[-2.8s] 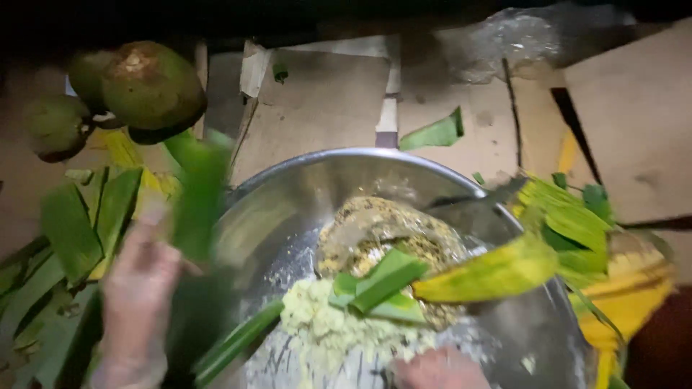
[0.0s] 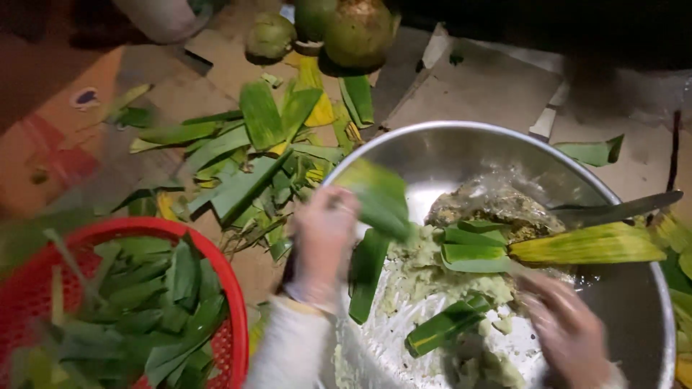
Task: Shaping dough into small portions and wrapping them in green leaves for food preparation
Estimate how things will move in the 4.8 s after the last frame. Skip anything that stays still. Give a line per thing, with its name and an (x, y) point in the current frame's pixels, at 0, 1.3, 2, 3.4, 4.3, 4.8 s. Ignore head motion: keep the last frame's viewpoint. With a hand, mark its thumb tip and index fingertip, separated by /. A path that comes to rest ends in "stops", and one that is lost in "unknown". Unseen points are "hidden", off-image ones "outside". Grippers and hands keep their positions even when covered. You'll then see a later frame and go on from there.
pale green dough portion: hidden hidden hidden (440, 296) (435, 293) (442, 315)
curled green leaf piece with yellow tip: (375, 199) (392, 201) stops
rolled dark green leaf piece: (446, 325) (441, 294) (378, 240) stops
left hand: (354, 204)/(353, 201) (408, 299)/(412, 299) (422, 299)/(419, 315) (425, 268)/(448, 260) (452, 296)/(446, 280) (438, 294)/(443, 260)
right hand: (534, 306)/(527, 279) (483, 293)/(480, 298) (447, 311)/(454, 321) (432, 324)/(443, 267) (443, 294)/(443, 284) (460, 320)/(442, 280)

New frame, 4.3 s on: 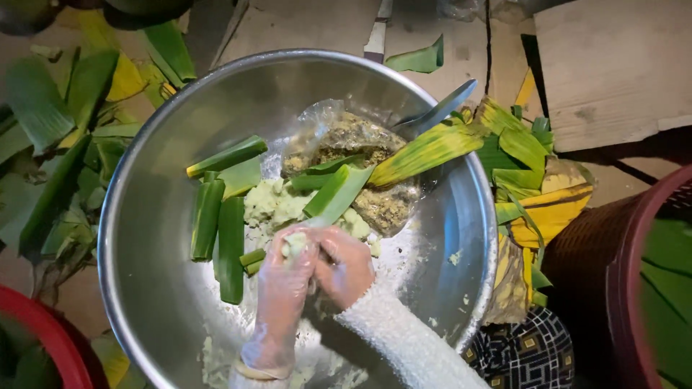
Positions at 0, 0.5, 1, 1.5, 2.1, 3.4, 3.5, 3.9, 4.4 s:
pale green dough portion: (295, 247) (297, 269) (295, 277) (281, 275) (306, 264) (202, 268) (174, 276) (226, 242) (263, 252)
long yellow-green leaf: (426, 153) (426, 153) (426, 153) (426, 153) (426, 153) (426, 153) (435, 150) (527, 153) (515, 210)
folded light green leaf piece: (337, 193) (337, 193) (337, 193) (337, 193) (337, 193) (236, 244) (239, 284) stops
wide rolled green leaf piece: (322, 175) (322, 175) (322, 175) (322, 175) (322, 175) (258, 201) (288, 213) stops
left hand: (312, 245)/(310, 230) (291, 249)/(300, 211) (269, 237)/(307, 215) (269, 245)/(294, 219) (299, 241)/(306, 227) (175, 249)/(178, 225) (138, 254)/(148, 229) (224, 238)/(216, 206) (254, 235)/(261, 218)
right hand: (300, 247)/(299, 236) (299, 271)/(289, 234) (293, 271)/(282, 243) (283, 290)/(280, 273) (313, 246)/(312, 239) (289, 249)/(273, 216) (354, 239)/(320, 189) (540, 168)/(533, 159) (357, 178)/(356, 184)

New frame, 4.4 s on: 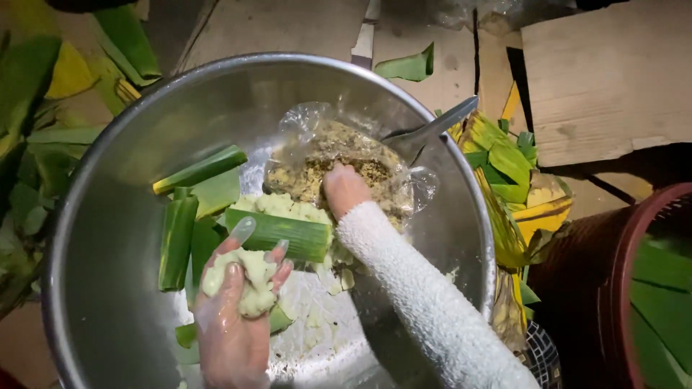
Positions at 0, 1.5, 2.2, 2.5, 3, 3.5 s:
pale green dough portion: (244, 280) (288, 268) (257, 281) (251, 286) (259, 277) (259, 280)
pinch of brown filling: (336, 169) (289, 270) hidden hidden hidden hidden
left hand: (234, 262)/(241, 240) (263, 256)/(280, 231) (237, 270)/(265, 234) (233, 262)/(245, 229) (258, 266)/(255, 241) (265, 270)/(252, 250)
right hand: (339, 186)/(338, 193) (303, 268)/(301, 205) (269, 282)/(261, 254) (260, 312)/(240, 259) (260, 299)/(262, 296) (276, 284)/(269, 285)

